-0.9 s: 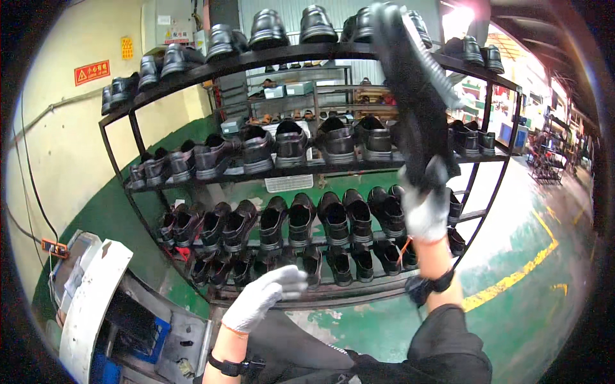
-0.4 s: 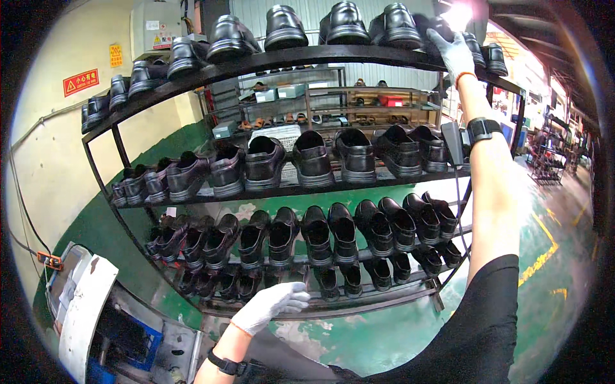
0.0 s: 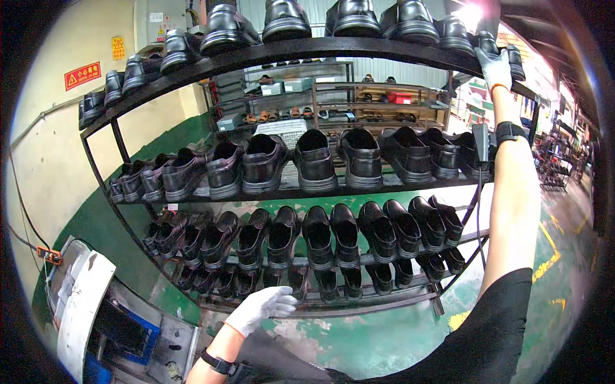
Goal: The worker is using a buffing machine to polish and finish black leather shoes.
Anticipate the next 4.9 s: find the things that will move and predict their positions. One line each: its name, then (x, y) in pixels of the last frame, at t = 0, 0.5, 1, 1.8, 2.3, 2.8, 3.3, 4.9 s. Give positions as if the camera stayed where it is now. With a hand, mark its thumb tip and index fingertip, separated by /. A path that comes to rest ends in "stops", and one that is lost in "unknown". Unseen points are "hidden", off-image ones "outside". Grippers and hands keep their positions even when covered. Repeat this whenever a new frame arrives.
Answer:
black leather shoe: (486, 45) (491, 53) (297, 201) (180, 357) (176, 355) (177, 357) (178, 358) (182, 364)
left hand: (278, 291)/(289, 291) (275, 298)/(289, 300) (235, 298)/(244, 279) (150, 368)/(157, 352) (137, 357)/(146, 342) (133, 352)/(143, 344) (138, 358)/(142, 354) (152, 352)/(155, 344)
right hand: (476, 45)/(502, 46) (479, 56)/(510, 55) (337, 254)/(347, 234) (174, 345)/(170, 352) (158, 333)/(157, 339) (157, 338)/(155, 341) (164, 343)/(161, 340) (157, 321)/(154, 320)

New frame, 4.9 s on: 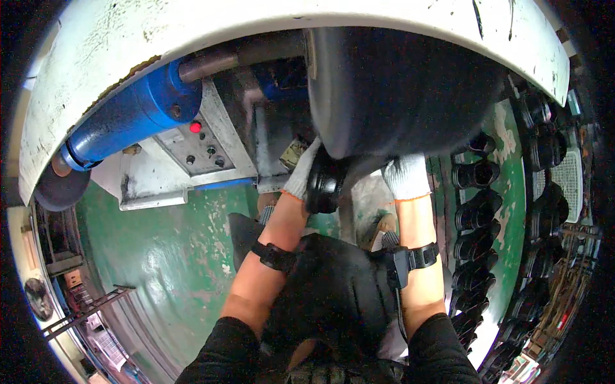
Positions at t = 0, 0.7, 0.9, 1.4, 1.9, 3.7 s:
black leather shoe: (332, 180) (320, 158) (310, 148) (308, 137) (383, 187) (379, 174)
left hand: (327, 134)/(347, 132) (323, 129)/(324, 115) (315, 120)/(316, 105) (265, 106)/(291, 90) (349, 133)/(358, 122) (344, 141)/(384, 139)
right hand: (402, 129)/(394, 114) (382, 144)/(378, 127) (360, 144)/(361, 120) (340, 135)/(345, 105) (406, 142)/(412, 118) (379, 199)/(380, 173)

